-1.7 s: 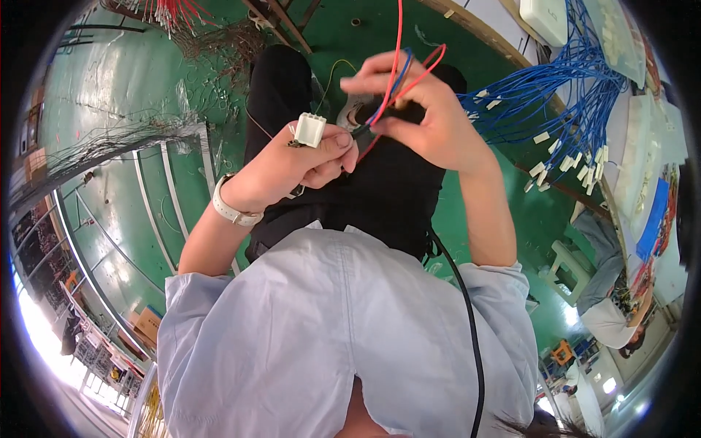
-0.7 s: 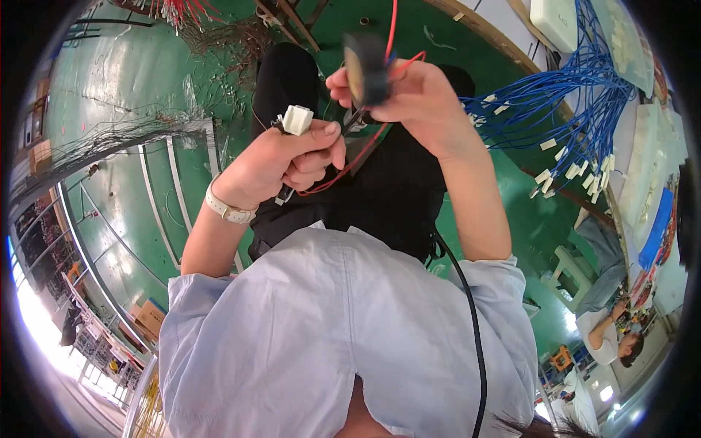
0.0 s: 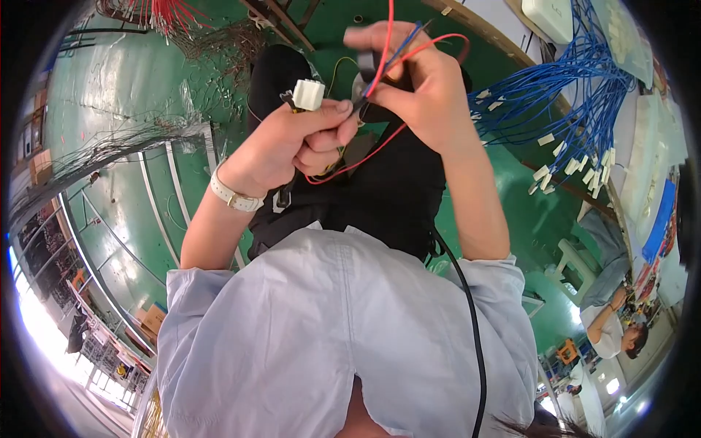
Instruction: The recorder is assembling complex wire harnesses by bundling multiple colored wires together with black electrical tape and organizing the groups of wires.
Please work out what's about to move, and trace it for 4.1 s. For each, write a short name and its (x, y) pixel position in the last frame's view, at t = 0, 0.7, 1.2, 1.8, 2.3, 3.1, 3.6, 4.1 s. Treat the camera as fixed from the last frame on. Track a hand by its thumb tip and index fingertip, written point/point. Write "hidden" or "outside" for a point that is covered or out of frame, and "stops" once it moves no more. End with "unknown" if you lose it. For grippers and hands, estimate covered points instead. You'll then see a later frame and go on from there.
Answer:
multicolored wire harness with white connectors: (350, 113) (346, 91) (327, 89) (289, 105) (275, 69) (239, 43) (207, 160) (298, 111)
black electrical tape roll: (381, 72) (400, 60) (369, 112) (471, 124) outside stops
left hand: (346, 103)/(337, 136) (335, 88)/(327, 116) (312, 85)/(311, 111) (255, 96)/(259, 102) (254, 61)/(269, 97) (171, 2)/outside (113, 132)/(130, 140) (285, 10)/(322, 9)
right hand: (375, 89)/(363, 50) (376, 74)/(381, 30) (364, 87)/(337, 69) (456, 127)/(479, 131) outside (283, 7)/(292, 12) (297, 72)/(314, 43) (325, 93)/(317, 96)

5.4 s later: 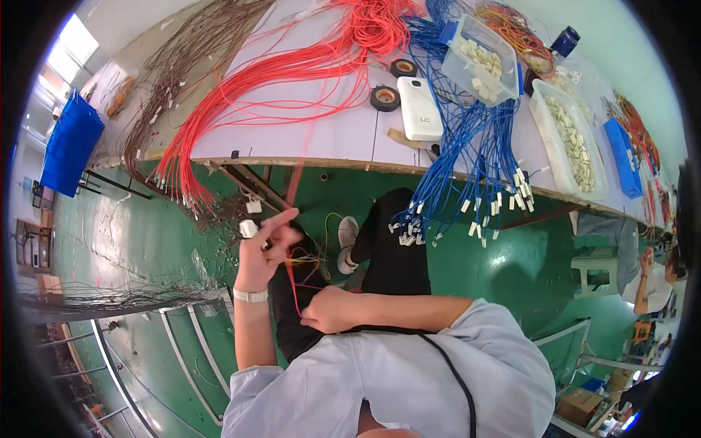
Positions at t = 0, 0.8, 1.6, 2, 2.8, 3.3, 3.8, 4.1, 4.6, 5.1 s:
multicolored wire harness with white connectors: (296, 263) (309, 284) (284, 252) (249, 237) (261, 208) (267, 213) (246, 223) (232, 262) (290, 237) (196, 264)
left hand: (268, 224)/(286, 213) (341, 303)/(345, 304) (255, 228)/(280, 224) (193, 194)/(211, 190) (169, 107)/(198, 110) (127, 118)/(157, 117) (90, 152)/(104, 153) (104, 273)/(103, 262) (258, 247)/(280, 248) (140, 283)/(153, 298)
right hand: (310, 324)/(320, 319) (363, 187)/(342, 188) (300, 315)/(290, 299) (315, 308)/(323, 308) (298, 230)/(315, 176) (277, 240)/(275, 205) (277, 248)/(289, 249) (338, 235)/(346, 247) (285, 269)/(286, 271) (311, 298)/(305, 229)

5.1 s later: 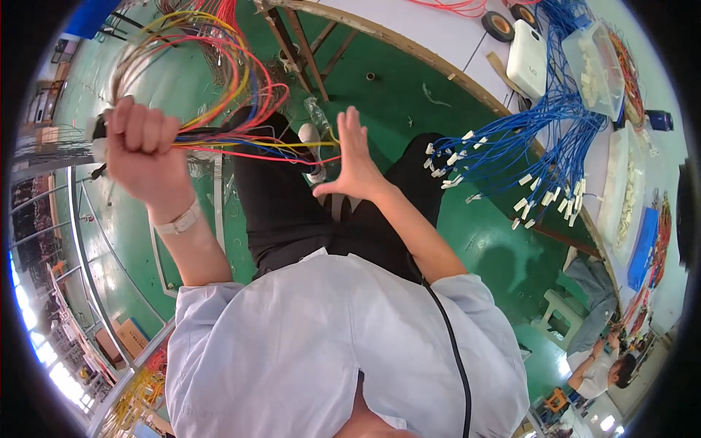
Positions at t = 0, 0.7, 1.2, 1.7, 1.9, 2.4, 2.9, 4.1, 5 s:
multicolored wire harness with white connectors: (197, 99) (139, 122) (140, 128) (213, 132) (274, 132) (348, 137) (303, 102) (345, 106) (334, 129)
left hand: (114, 110)/(122, 132) (57, 163)/(62, 181) (55, 175)/(58, 190) (90, 129)/(91, 143) (199, 93)/(203, 106) (313, 103)/(325, 118) (241, 68)/(247, 77) (269, 83)/(282, 88) (305, 88)/(317, 103)
right hand: (315, 190)/(345, 111) (272, 155)/(298, 97) (285, 148)/(316, 110) (386, 130)/(390, 151) (359, 96)/(351, 109) (332, 59)/(326, 69) (330, 176)/(338, 173) (321, 119)/(333, 81) (377, 114)/(356, 100)

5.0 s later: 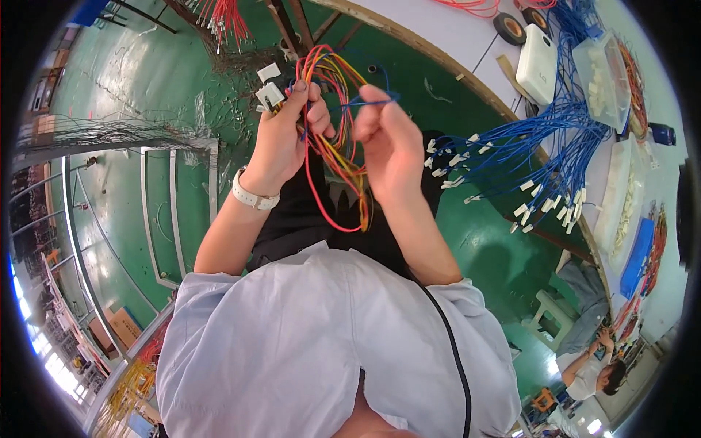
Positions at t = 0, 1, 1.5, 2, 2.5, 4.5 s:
multicolored wire harness with white connectors: (332, 126) (334, 142) (340, 143) (346, 172) (363, 135) hidden
left hand: (303, 82)/(315, 98) (310, 102)/(317, 105) (317, 103)/(327, 106) (341, 116)/(346, 125) (332, 94)/(338, 101) unknown
right hand: (378, 112)/(357, 96) (329, 122)/(329, 115) (334, 108)/(335, 101) (367, 151)/(372, 162) (325, 165)/(337, 179) unknown

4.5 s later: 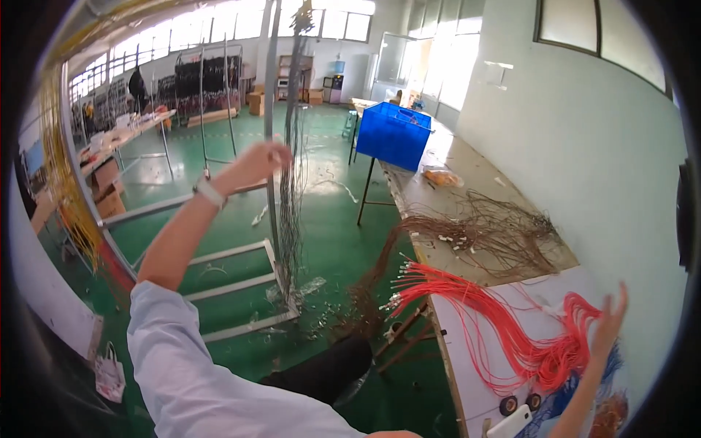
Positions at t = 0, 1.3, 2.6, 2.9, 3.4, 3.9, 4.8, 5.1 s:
black electrical tape roll: (508, 405) (508, 405) (508, 405) (508, 405) (508, 405) (489, 408) (380, 391) (368, 403)
yellow and gray wire pair: hidden (177, 172) (190, 316) (284, 321) (385, 367) (373, 366) (366, 358) (361, 367)
left hand: (286, 162)/(288, 161) (188, 208)/(190, 200) (125, 325)/(131, 325) (282, 318)/(305, 326) (382, 368)/(380, 375) (371, 376)/(365, 388) (371, 382)/(367, 385) (367, 390)/(363, 393)
right hand: (611, 298)/(622, 283) (337, 222)/(340, 165) (230, 331)/(244, 352) (289, 330)/(296, 333) (445, 412)/(442, 415) (487, 412)/(491, 410) (376, 402)/(387, 393) (365, 399)/(369, 393)

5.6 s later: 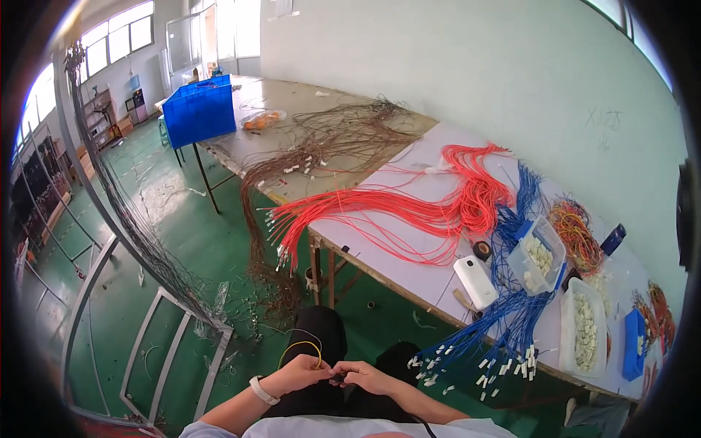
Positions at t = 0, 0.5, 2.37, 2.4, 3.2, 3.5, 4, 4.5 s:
black electrical tape roll: (340, 377) (353, 380) (290, 378) (288, 377) (278, 364) (307, 380) (453, 283) (397, 309)
yellow and gray wire pair: (309, 344) (315, 354) (308, 352) (309, 351) (288, 349) (295, 354) (283, 377) (306, 379)
left hand: (333, 372)/(332, 376) (334, 379)/(338, 389) (294, 388)/(302, 400) (294, 388)/(300, 395) (284, 378)/(297, 392) (294, 404)/(299, 408) (267, 397)/(273, 401) (280, 378)/(285, 377)
right hand: (341, 377)/(331, 376) (355, 365)/(352, 373) (311, 392)/(295, 377) (310, 390)/(292, 371) (324, 368)/(282, 348) (307, 398)/(308, 396) (443, 284)/(451, 281) (330, 398)/(332, 396)

